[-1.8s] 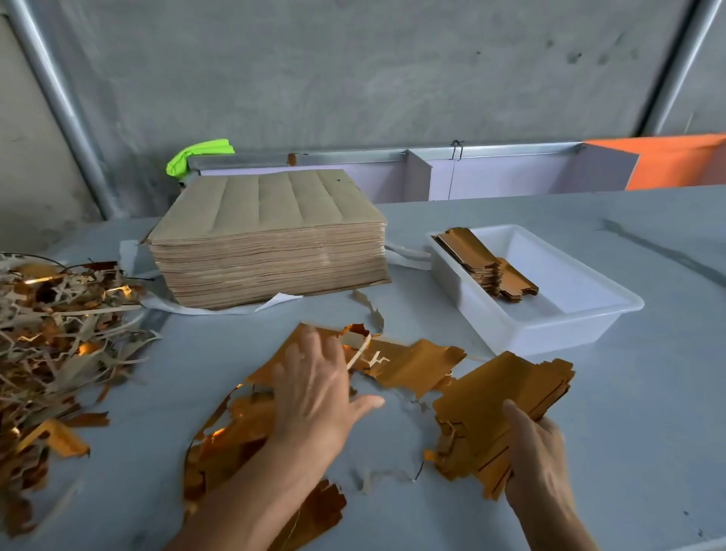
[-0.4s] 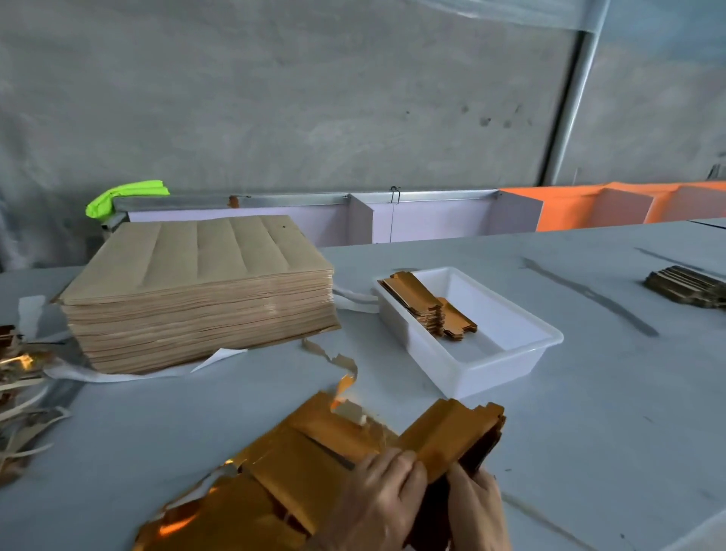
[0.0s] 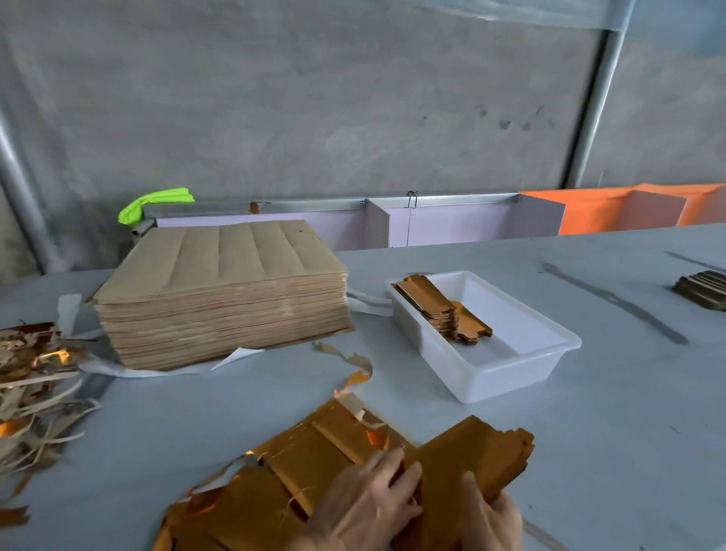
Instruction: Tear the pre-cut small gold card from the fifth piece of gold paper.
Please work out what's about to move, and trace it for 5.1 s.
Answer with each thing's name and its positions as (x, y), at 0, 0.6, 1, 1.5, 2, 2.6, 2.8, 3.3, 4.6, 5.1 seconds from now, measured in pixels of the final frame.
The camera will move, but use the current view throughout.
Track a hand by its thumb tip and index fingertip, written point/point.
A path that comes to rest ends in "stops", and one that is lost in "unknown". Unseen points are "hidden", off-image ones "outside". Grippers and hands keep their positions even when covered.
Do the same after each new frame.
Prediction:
stack of small gold cards: (467, 471) (486, 455) (462, 438) (520, 467) (493, 484) (434, 450) (402, 448) (402, 467) hidden hidden
pre-cut gold paper sheet: (284, 483) (255, 474) (271, 475) (256, 471) (259, 468) (281, 474) (243, 487) (240, 501) (249, 461) (276, 447)
left hand: (420, 503)/(424, 472) (328, 434)/(325, 437) (423, 487)/(419, 401) (353, 448)/(379, 412) (376, 458)/(369, 418) (332, 393)/(339, 405) (359, 404)/(353, 424) (318, 397)/(329, 423) (291, 514)/(286, 449) (280, 404)/(290, 376)
right hand: (458, 464)/(447, 475) (486, 443)/(482, 447) (461, 430)/(458, 445) (516, 451)/(519, 465) (490, 467)/(497, 480) (437, 445)/(423, 439) (400, 424)/(379, 435) (407, 446)/(396, 446) unknown

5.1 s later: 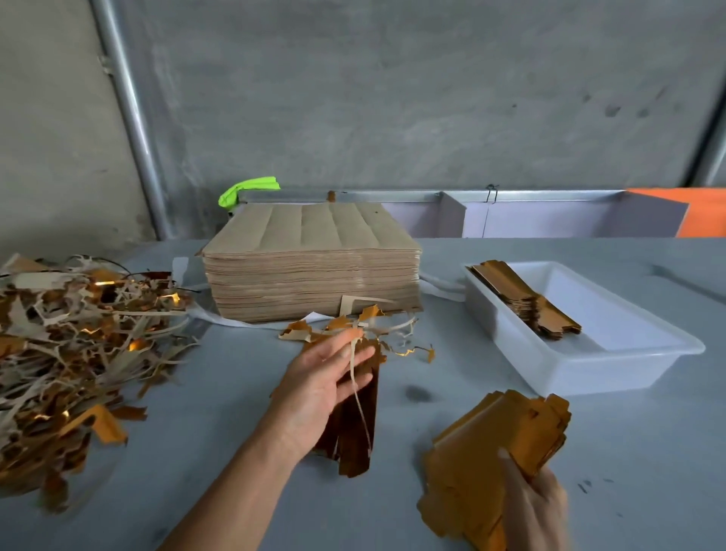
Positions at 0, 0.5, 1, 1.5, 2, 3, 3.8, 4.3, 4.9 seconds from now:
stack of small gold cards: hidden (489, 463) (480, 460) (448, 441) (438, 454) (474, 480) (470, 483) (423, 474) (443, 471)
pre-cut gold paper sheet: (346, 392) (322, 415) (316, 402) (337, 395) (341, 397) (335, 385) (332, 368) (355, 381) (345, 407)
left hand: (353, 352)/(362, 331) (368, 479)/(344, 401) (354, 451)/(344, 466) (427, 432)/(421, 441) (423, 447)/(416, 457) (320, 396)/(331, 415) (299, 397)/(287, 414) (335, 376)/(316, 403) (423, 399)/(418, 447)

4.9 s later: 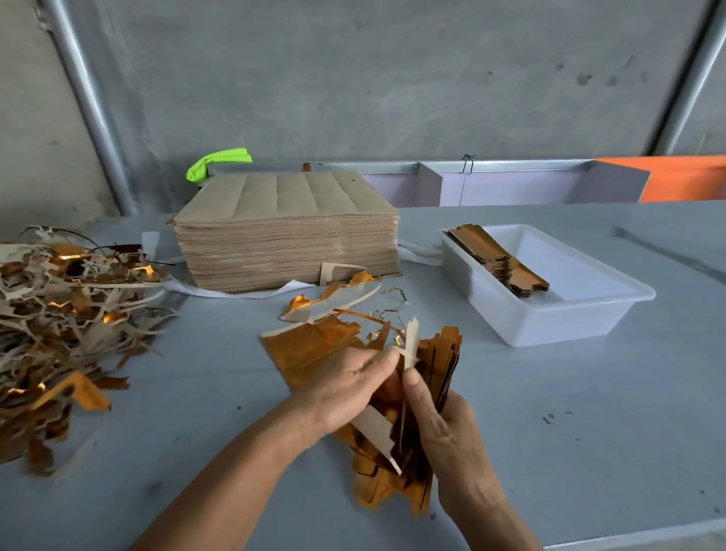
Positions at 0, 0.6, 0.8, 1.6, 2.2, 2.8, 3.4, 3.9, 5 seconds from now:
stack of small gold cards: (422, 409) (404, 427) (399, 433) (430, 426) (476, 408) (477, 421) (533, 421) (526, 376) (496, 381)
pre-cut gold paper sheet: (329, 358) (310, 359) (314, 371) (316, 367) (348, 350) (359, 384) (357, 387) (329, 376) (343, 361)
left hand: (403, 345)/(399, 390) (375, 314)/(384, 347) (314, 289)/(344, 308) (399, 393)/(374, 404) (338, 342)/(340, 364) (374, 350)/(390, 349) (434, 397)/(418, 405) (406, 357)/(402, 354) (402, 399)/(404, 395)
right hand: (403, 368)/(390, 397) (397, 412)/(394, 422) (409, 433)/(396, 437) (432, 411)/(428, 403) (478, 407)/(469, 411) (485, 419)/(476, 423) (544, 433)/(544, 428) (535, 374)/(517, 365) (503, 368)/(503, 359)

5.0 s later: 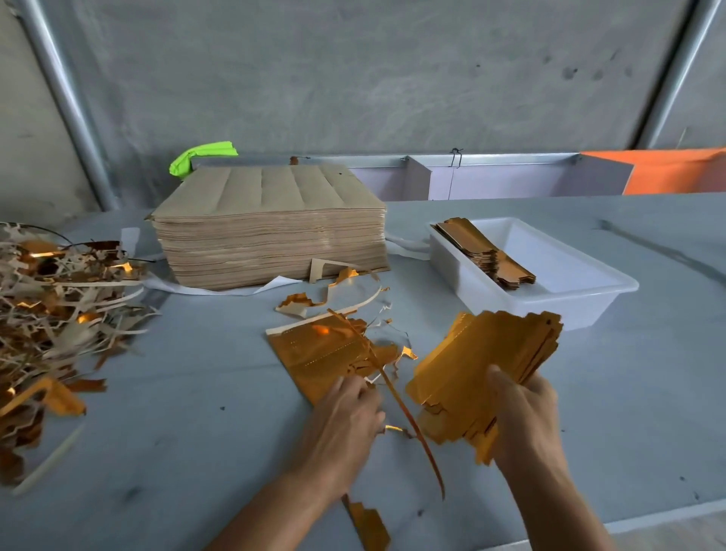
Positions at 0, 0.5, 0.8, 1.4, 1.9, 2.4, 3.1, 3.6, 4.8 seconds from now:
stack of small gold cards: (482, 375) (435, 388) (384, 388) (468, 358) (444, 354) (444, 363) (480, 377) (450, 392) (435, 378)
pre-cut gold paper sheet: (329, 358) (326, 352) (320, 344) (336, 349) (359, 342) (357, 366) (366, 364) (360, 371) (357, 425)
left hand: (388, 395)/(391, 391) (344, 378)/(339, 372) (331, 370)/(343, 371) (323, 331)/(309, 365) (320, 324)/(329, 340) (421, 430)/(434, 405) (356, 364)/(344, 363) (313, 347)/(310, 350) (357, 381)/(379, 379)
right hand: (490, 361)/(489, 353) (432, 379)/(429, 379) (388, 382)/(381, 381) (469, 356)/(464, 348) (453, 341)/(453, 340) (432, 358)/(418, 368) (481, 368)/(482, 360) (453, 378)/(452, 371) (444, 354)/(445, 354)

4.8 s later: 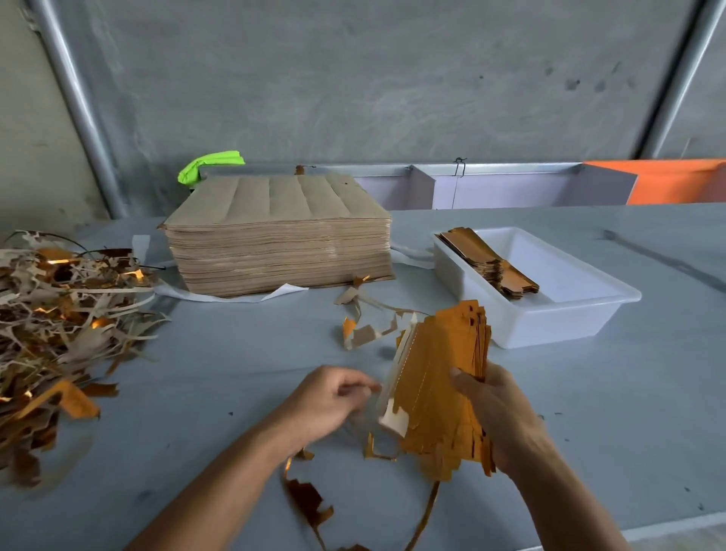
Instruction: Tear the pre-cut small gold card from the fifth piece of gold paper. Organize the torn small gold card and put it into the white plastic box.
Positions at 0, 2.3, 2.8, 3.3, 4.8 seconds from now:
stack of small gold cards: (440, 386) hidden (206, 334) (241, 339) (314, 331)
pre-cut gold paper sheet: (363, 432) hidden outside hidden hidden

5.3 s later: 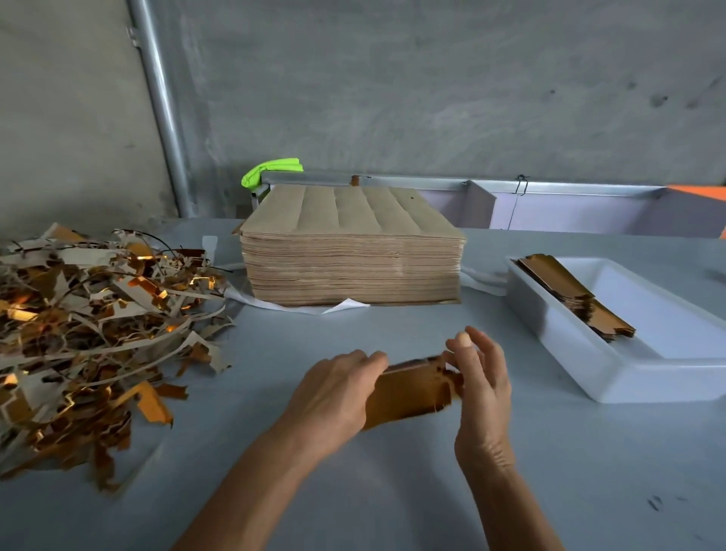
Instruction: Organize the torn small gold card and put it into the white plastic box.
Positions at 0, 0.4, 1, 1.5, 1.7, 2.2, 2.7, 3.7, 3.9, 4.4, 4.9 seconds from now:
stack of small gold cards: (403, 390) (397, 404) (392, 407) (391, 400) (390, 403) (379, 368) (403, 383) (498, 338) (557, 319) (656, 284) (613, 293)
left hand: (372, 367)/(381, 366) (385, 396)/(377, 375) (367, 364)/(362, 382) (351, 361)/(360, 358) (352, 362)/(367, 381) (360, 374)/(348, 370) (373, 371)/(388, 371) (479, 349)/(492, 356) (539, 325)/(524, 316) (636, 308)/(639, 294) (600, 312)/(599, 301)
right hand: (453, 340)/(453, 328) (427, 353)/(418, 384) (429, 367)/(435, 404) (434, 366)/(421, 391) (431, 366)/(433, 401) (399, 382)/(404, 364) (420, 374)/(408, 366) (524, 364)/(513, 354) (582, 339)/(580, 326) (686, 309)/(679, 295) (651, 303)/(634, 290)

